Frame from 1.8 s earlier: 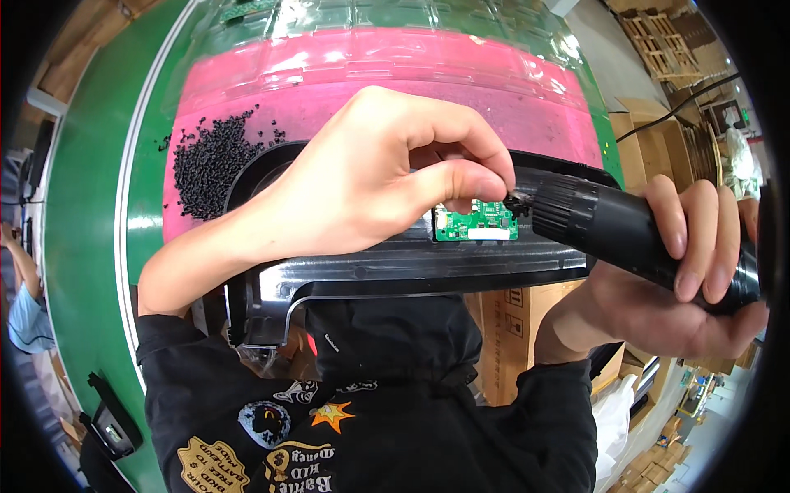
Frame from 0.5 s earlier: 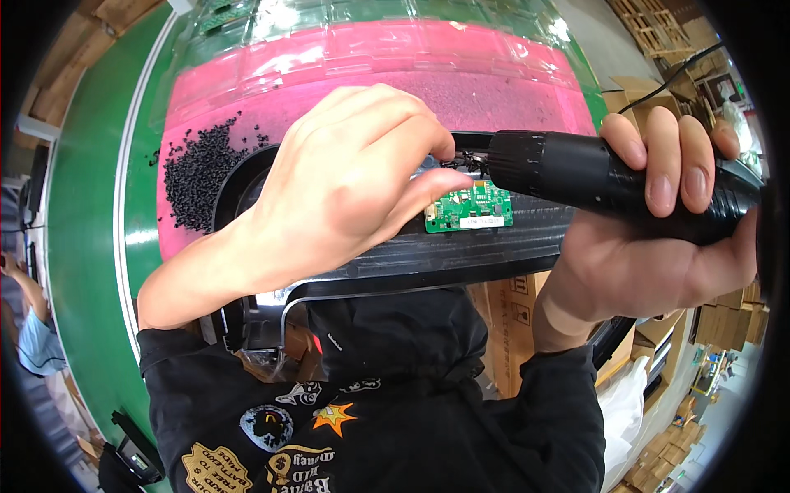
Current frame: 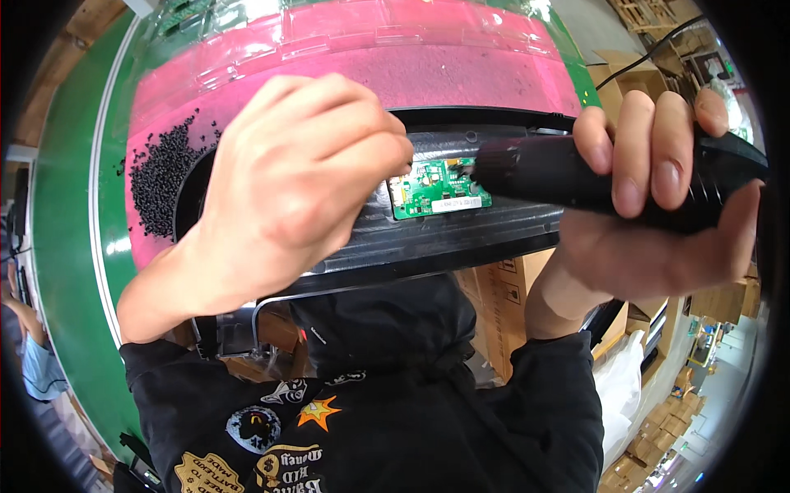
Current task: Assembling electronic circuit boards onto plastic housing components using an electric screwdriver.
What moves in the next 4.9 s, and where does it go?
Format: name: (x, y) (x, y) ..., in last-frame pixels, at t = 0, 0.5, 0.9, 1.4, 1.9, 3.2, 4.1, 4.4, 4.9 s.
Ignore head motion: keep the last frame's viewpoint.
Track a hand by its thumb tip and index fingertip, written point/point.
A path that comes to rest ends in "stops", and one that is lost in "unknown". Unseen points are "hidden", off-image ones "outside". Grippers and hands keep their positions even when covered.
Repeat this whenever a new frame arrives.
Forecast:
black electric screwdriver: (611, 175) (610, 138) (595, 127) (600, 124) (625, 218) (550, 138) (558, 190) (557, 213) (519, 217)
left hand: (376, 165)/(385, 148) (388, 218)/(393, 197) (374, 221)/(383, 199) (366, 215)/(386, 198) (413, 226)/(414, 206) (378, 155)/(358, 155) (397, 183)/(395, 163) (397, 202)/(398, 175) (384, 173)/(387, 157)
right hand: (759, 233)/(715, 109) (679, 108)/(627, 70) (660, 106)/(598, 64) (659, 110)/(585, 65) unknown

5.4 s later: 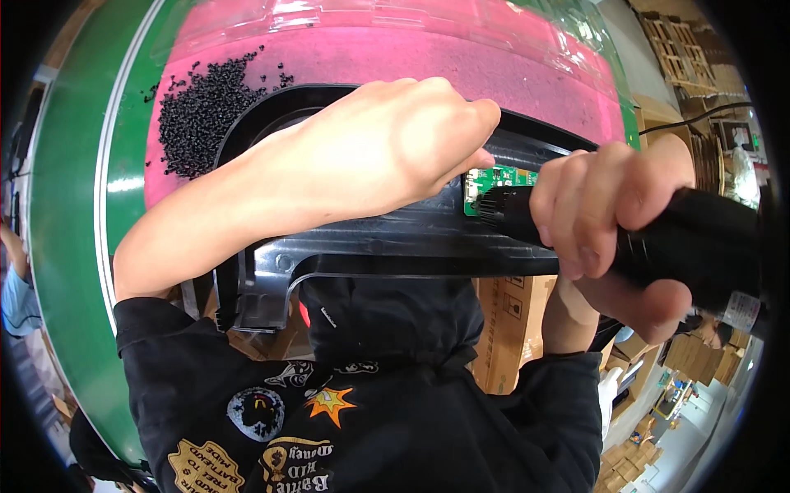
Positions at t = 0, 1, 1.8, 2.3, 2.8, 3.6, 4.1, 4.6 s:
black electric screwdriver: (617, 232) (684, 229) (673, 203) (690, 212) (634, 118) (591, 83) stops
black plastic housing: (413, 216) (413, 216) (413, 216) (413, 216) (475, 211) (53, 161) (64, 175) (27, 182)
black plastic housing: hidden hidden hidden hidden (662, 319) (614, 295) (622, 305) (521, 168)
green circuit board: (497, 185) (497, 185) (497, 185) (497, 185) (490, 198) (35, 168) (26, 182) (16, 202)
left hand: (480, 159)/(460, 137) (486, 192)/(499, 164) (449, 181)/(472, 158) (450, 86)/(487, 66) (350, 118)/(357, 99) (44, 232)/(47, 222) (42, 193)/(39, 203) unknown
right hand: (675, 351)/(638, 194) (733, 376)/(752, 264) (720, 231)/(676, 167) (718, 225)/(669, 158) (674, 115)/(652, 102) (595, 272)/(606, 293) (623, 287)/(623, 290) (604, 297)/(611, 289)

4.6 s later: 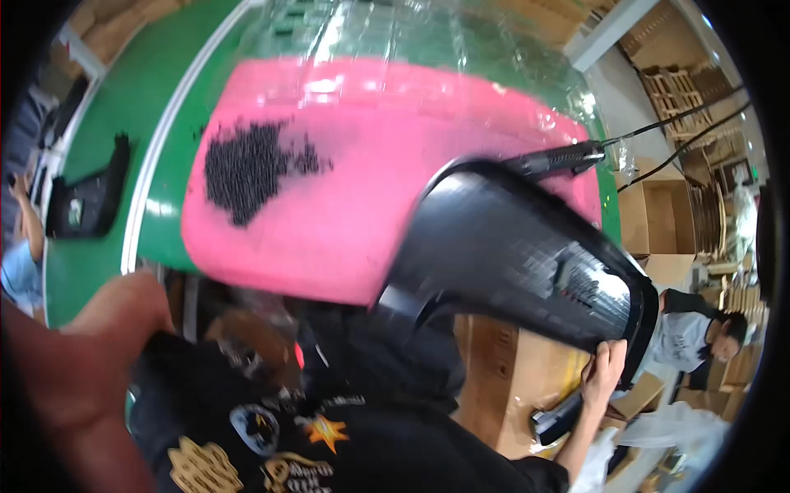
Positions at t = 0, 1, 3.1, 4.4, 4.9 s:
black electric screwdriver: (553, 160) (553, 160) (553, 160) (553, 160) (570, 187)
black plastic housing: (518, 253) (435, 263) (462, 296) (416, 295) (424, 284)
green circuit board: hidden hidden (516, 249) (489, 272) (489, 272)
left hand: (54, 305)/(27, 276) (363, 206)/(387, 125) (464, 272)/(492, 215) (418, 196)/(412, 160) (331, 189)/(338, 166)
right hand: (599, 362)/(605, 353) (556, 316)/(574, 295) (546, 284)/(562, 232) (562, 284)/(580, 224) (603, 167)/(600, 156)

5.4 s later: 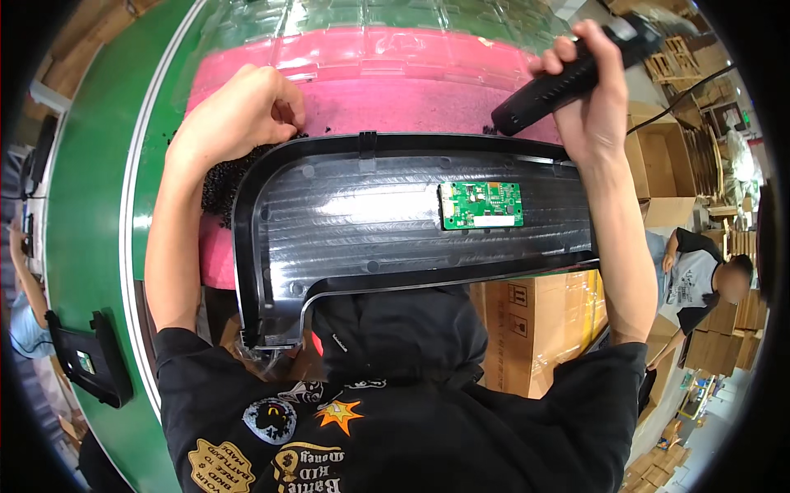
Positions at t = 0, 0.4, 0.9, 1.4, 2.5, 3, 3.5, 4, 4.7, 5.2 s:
black electric screwdriver: (570, 80) (604, 135) (642, 216) (621, 213) (619, 157) (607, 141) (604, 189) (581, 175) (558, 144) (555, 145)
left hand: (285, 126)/(294, 114) (446, 157)/(460, 142) (472, 174)/(503, 154) (472, 194)/(503, 165) (441, 210)/(446, 195) (416, 211)/(427, 202) (459, 193)/(465, 180) (440, 185)/(454, 165) (414, 182)/(419, 169) (424, 187)/(423, 174)
right hand: (595, 32)/(572, 29) (716, 117)/(678, 86) (759, 255)/(745, 188) (750, 253)/(726, 163) (680, 141)/(635, 109) (663, 119)/(606, 89) (734, 227)/(687, 141) (717, 204)/(651, 120) (662, 130)/(564, 81) (647, 133)/(540, 84)

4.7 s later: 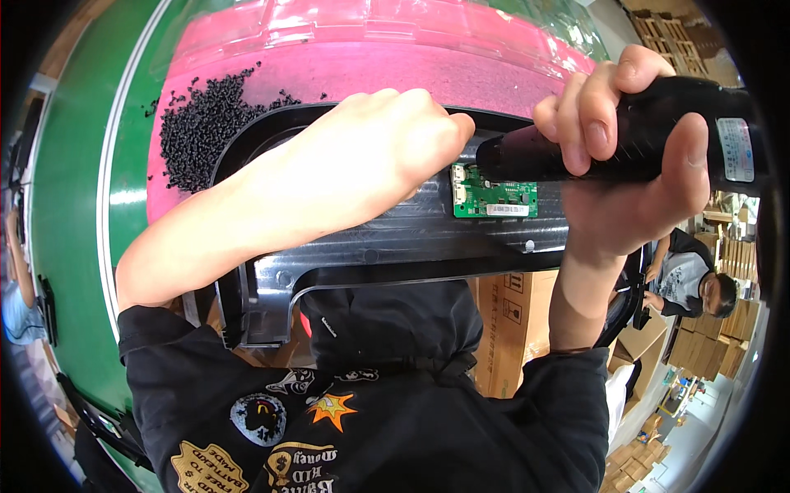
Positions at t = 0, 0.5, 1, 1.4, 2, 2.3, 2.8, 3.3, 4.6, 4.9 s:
black electric screwdriver: (611, 142) (609, 145) (624, 215) (628, 229) (611, 223) (599, 219) (603, 220) (630, 220) (655, 193) (638, 151)
black plastic housing: (420, 216) (420, 216) (420, 216) (420, 216) (420, 216) (420, 216) (420, 216) (420, 216) (420, 216) (422, 188)
left hand: (423, 161)/(430, 146) (434, 168)/(434, 153) (469, 178)/(467, 162) (468, 189)/(463, 173) (470, 159)/(473, 142) (463, 119)/(480, 102) (450, 154)/(476, 131) (472, 178)/(511, 150) (449, 144)/(471, 118) (354, 115)/(378, 73)
right hand: (722, 155)/(626, 73) (714, 158)/(601, 70) (755, 301)/(720, 163) (748, 300)/(683, 144) (732, 302)/(618, 132) (714, 298)/(576, 130) (721, 347)/(656, 137) (722, 362)/(732, 207) (723, 238)/(657, 139) (693, 120)/(662, 101)

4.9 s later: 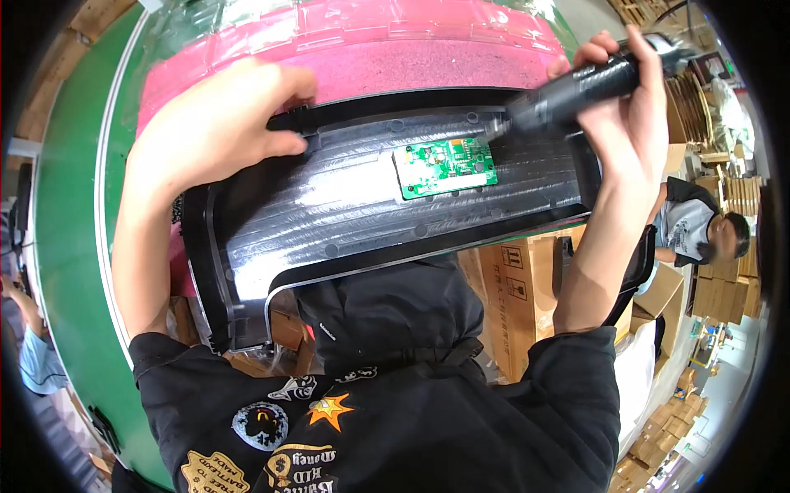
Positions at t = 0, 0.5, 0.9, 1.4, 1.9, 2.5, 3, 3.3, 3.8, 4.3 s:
black electric screwdriver: (586, 90) (514, 44) stops
black plastic housing: (383, 185) (380, 167) (118, 140) (37, 250) (61, 232) (52, 277) stops
black plastic housing: (605, 271) (605, 271) (597, 263) (600, 265) (631, 250) (463, 181) (394, 192) (384, 209) (376, 196) (388, 209)
green circuit board: (446, 168) (452, 151) (73, 60) (20, 239) (52, 253) (47, 287) stops
left hand: (290, 134)/(302, 89) (249, 103)/(250, 78) unknown
right hand: (641, 39)/(603, 30) (710, 179)/(700, 212) (641, 218)/(631, 222) (594, 238)/(595, 252) (649, 230)/(644, 238) (591, 249)/(599, 240) (435, 65)/(431, 43) outside outside outside

